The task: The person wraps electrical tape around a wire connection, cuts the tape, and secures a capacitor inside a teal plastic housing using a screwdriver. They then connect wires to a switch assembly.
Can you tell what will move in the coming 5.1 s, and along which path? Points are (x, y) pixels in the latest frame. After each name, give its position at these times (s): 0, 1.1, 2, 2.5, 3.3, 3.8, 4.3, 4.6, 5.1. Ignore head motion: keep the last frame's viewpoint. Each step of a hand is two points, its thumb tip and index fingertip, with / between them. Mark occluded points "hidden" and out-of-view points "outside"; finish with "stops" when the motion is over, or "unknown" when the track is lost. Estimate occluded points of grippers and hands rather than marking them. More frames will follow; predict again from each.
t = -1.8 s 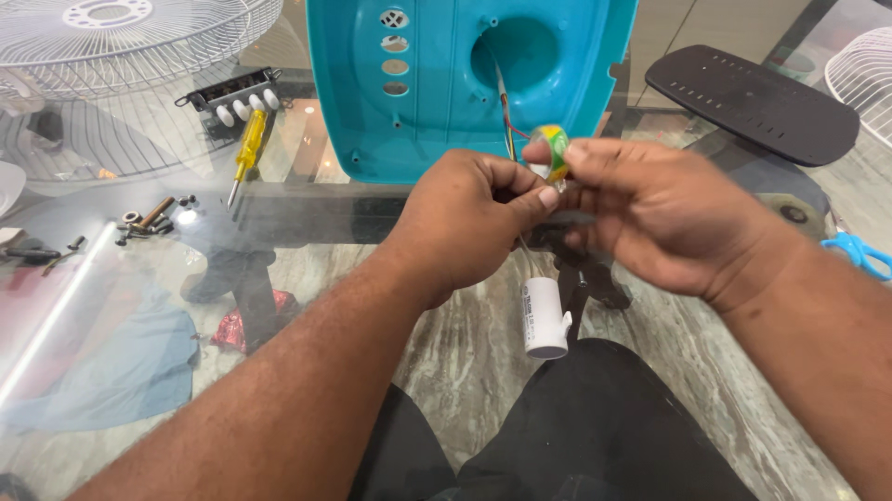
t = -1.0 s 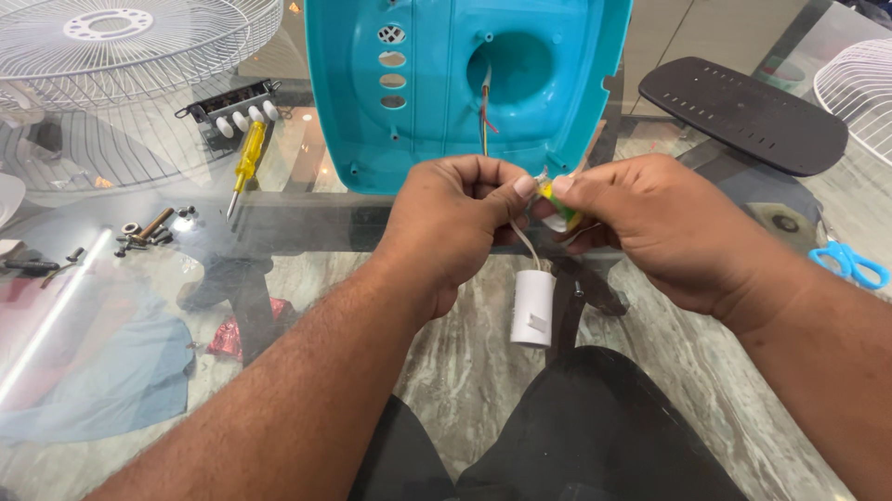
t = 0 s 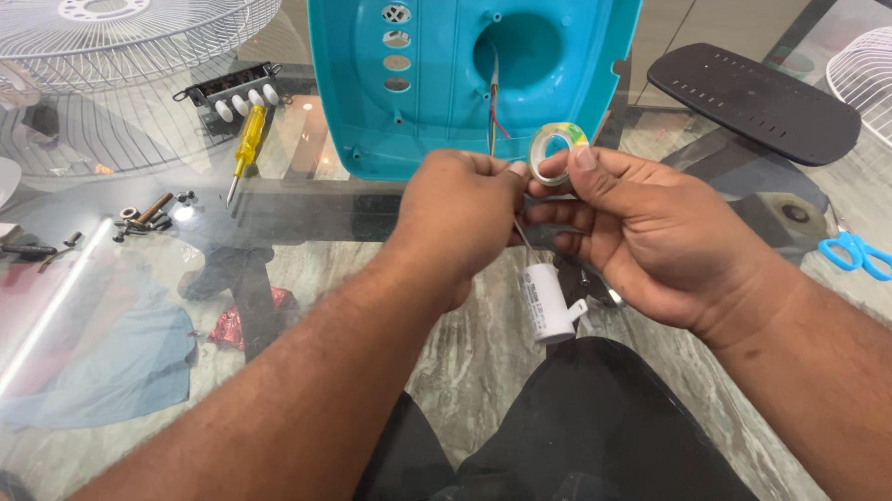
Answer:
green and yellow tape roll: (559, 153) (529, 207) (555, 170) hidden (580, 167) (577, 181) (596, 214) (581, 227) (550, 217)
white cylindrical capacitor: (548, 302) (541, 293) (553, 320) (560, 316) (565, 317) (542, 311) (544, 302) (529, 304) (530, 306)
blue-handled scissors: (850, 250) (850, 250) (850, 250) (850, 250) (850, 250) (850, 250) (850, 250) (850, 250) (818, 246)
left hand: (524, 165)/(530, 197) (533, 164)/(542, 180) (542, 210)/(533, 214) (531, 201)/(521, 208) (535, 201)/(527, 206) (553, 200)/(544, 194) (502, 192)/(506, 202) (519, 221)/(509, 206) (510, 202)/(506, 203)
right hand: (586, 153)/(544, 179) (541, 177)/(535, 208) (569, 157)/(551, 168) (590, 106)/(566, 148) (599, 140)/(577, 164) (596, 165)/(565, 169) (589, 192)/(567, 195) (579, 214)/(558, 181) (807, 237)/(815, 217)

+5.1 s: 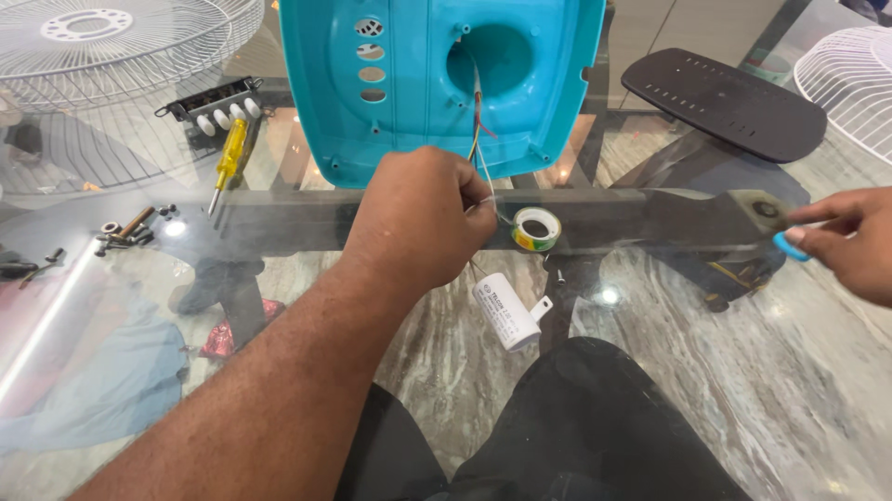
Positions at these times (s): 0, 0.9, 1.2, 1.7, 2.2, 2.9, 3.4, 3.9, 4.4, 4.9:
white cylindrical capacitor: (506, 310) (479, 262) (471, 257) (468, 258) (468, 257) (467, 262) (469, 278) (455, 295) (455, 302) (455, 286)
blue-handled scissors: (792, 244) (676, 193) (597, 195) (561, 186) (562, 182) (667, 200) (655, 201) stops
left hand: (483, 209)/(480, 211) (493, 171)/(495, 159) (491, 166)/(486, 161) (480, 171)/(488, 164) (473, 177)/(502, 158) (501, 183)/(481, 148) (485, 167)/(479, 167) (492, 206)/(484, 130) (494, 209)/(482, 108) (485, 200)/(474, 120)
right hand: (781, 235)/(788, 215) (674, 203)/(646, 174) (599, 226)/(567, 167) (580, 215)/(549, 167) (578, 205)/(556, 169) (684, 213)/(685, 201) (643, 189)/(646, 160) (499, 189)/(493, 176) (504, 190)/(507, 194) (502, 194)/(507, 197)

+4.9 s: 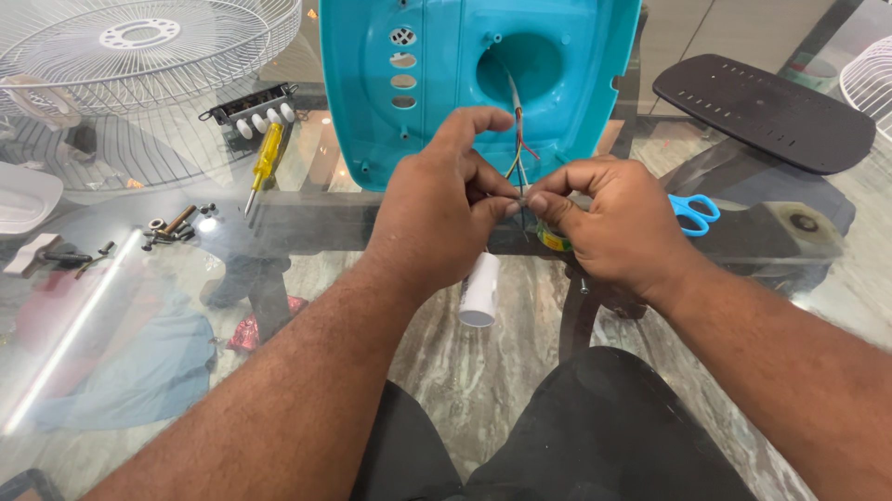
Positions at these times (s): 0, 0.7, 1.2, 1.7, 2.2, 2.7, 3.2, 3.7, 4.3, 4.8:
green and yellow tape roll: (552, 238) (552, 238) (552, 238) (552, 238) (552, 238) (552, 238) (552, 238) (552, 238) (572, 229) (656, 242)
white cylindrical capacitor: (479, 291) (478, 282) (474, 250) (403, 158) (380, 215) (407, 166) (420, 197) (426, 206) (423, 205) (428, 195)
left hand: (513, 206)/(504, 126) (464, 139)/(444, 134) (479, 305)/(452, 254) (390, 213)/(394, 140) (372, 181)/(355, 212) (379, 158)/(379, 158) (410, 191)/(390, 186) (409, 229)/(395, 189) (385, 238)/(382, 199) (401, 225)/(379, 168)
right hand: (529, 200)/(534, 203) (618, 120)/(583, 153) (600, 124)/(576, 155) (598, 157)/(583, 163) (551, 196)/(555, 182) (527, 125)/(517, 149) (517, 119)/(534, 126) (556, 164)/(569, 147) (573, 239)/(584, 170) (636, 259)/(677, 238)

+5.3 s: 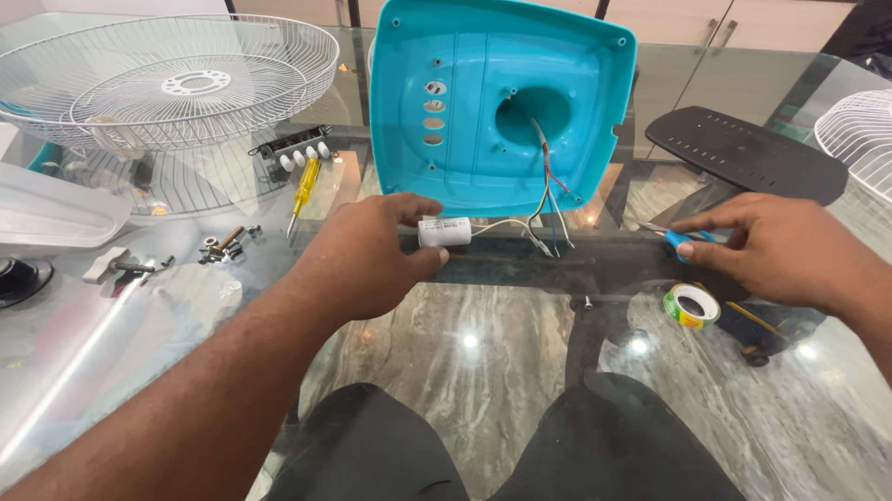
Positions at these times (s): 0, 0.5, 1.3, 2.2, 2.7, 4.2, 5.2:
white cylindrical capacitor: (445, 232) (449, 225) (447, 209) (541, 132) (528, 151) (534, 128) (545, 140)
blue-handled scissors: (679, 241) (692, 248) (734, 273) stops
small silver screw: (587, 301) (587, 301) (587, 301) hidden hidden (594, 167) (537, 116)
left hand: (438, 260)/(432, 212) (436, 251)/(450, 212) (417, 209)/(425, 196) (513, 107)/(483, 89) (505, 153)/(486, 139) (537, 157)/(512, 121) (562, 148)/(541, 121)
right hand: (687, 255)/(683, 233) (662, 237)/(680, 208) (549, 224)/(562, 211) (564, 154)/(571, 167) (529, 176)/(542, 184) (600, 173)/(583, 170) (542, 119)/(547, 108)

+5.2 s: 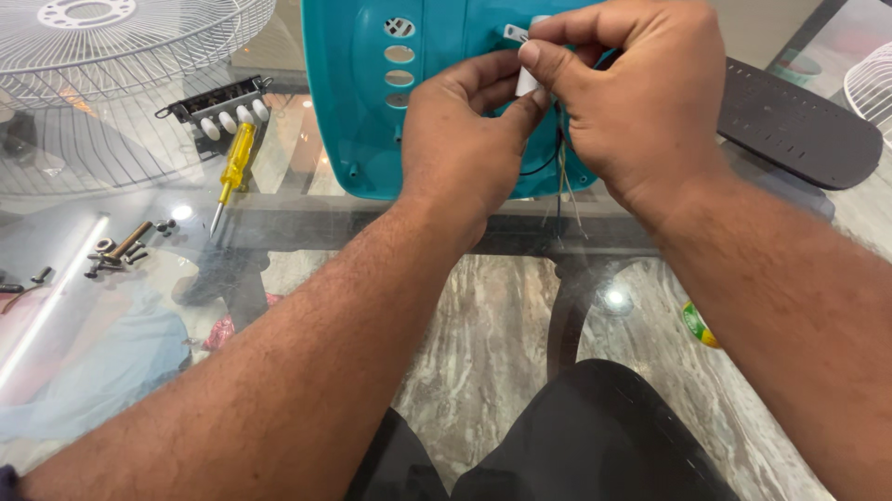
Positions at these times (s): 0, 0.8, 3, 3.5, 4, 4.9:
white cylindrical capacitor: (530, 78) (549, 70) (508, 69) (512, 59) (518, 54) (511, 52)
yellow-handled screwdriver: (234, 170) (234, 170) (234, 170) (234, 170) (234, 170) (237, 125)
teal plastic fan housing: (463, 64) (463, 64) hidden (489, 51) (486, 45) (477, 34)
small silver screw: (523, 38) hidden hidden hidden hidden (506, 18)
left hand: (551, 88)/(525, 54) (542, 114)/(527, 65) unknown
right hand: (527, 48)/(534, 34) (520, 49)/(527, 26) (511, 57)/(524, 18) (661, 167)/(672, 164) (583, 235)/(612, 215) (449, 236)/(478, 233)

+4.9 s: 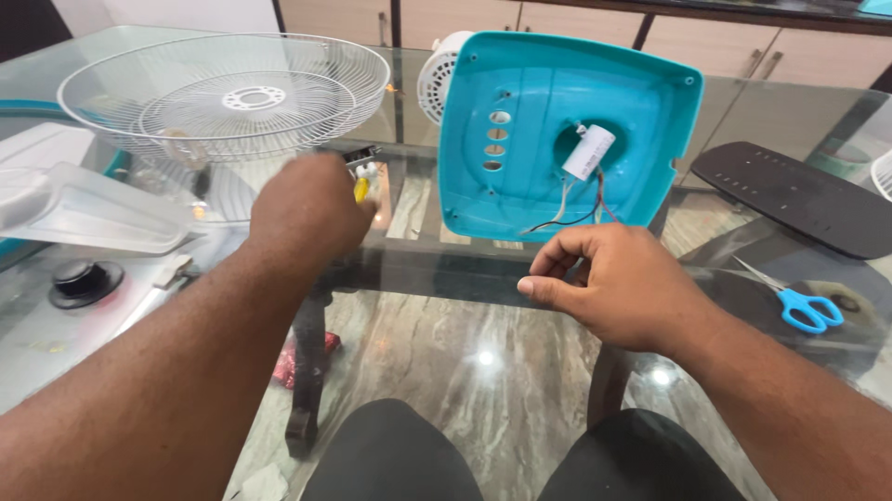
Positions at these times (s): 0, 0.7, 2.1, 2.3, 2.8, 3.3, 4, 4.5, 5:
white cylindrical capacitor: (588, 152) (588, 152) (584, 155) (582, 156) (577, 153) (569, 154) stops
yellow-handled screwdriver: (361, 189) (518, 182) (607, 184) (613, 178) (613, 157) (615, 146) (618, 151) (615, 153) (600, 151)
small silver screw: (580, 128) (580, 128) (567, 127) stops
left hand: (367, 206)/(344, 195) (491, 198)/(479, 186) (564, 133)/(564, 120) (562, 131)/(563, 119) stops
right hand: (518, 286)/(541, 286) (547, 238)/(580, 151) (623, 217)/(593, 229) (631, 212)/(602, 213) (631, 181)/(650, 175) (625, 152)/(652, 129) (617, 169)/(632, 162) (614, 168)/(640, 153) (614, 159)/(630, 140)

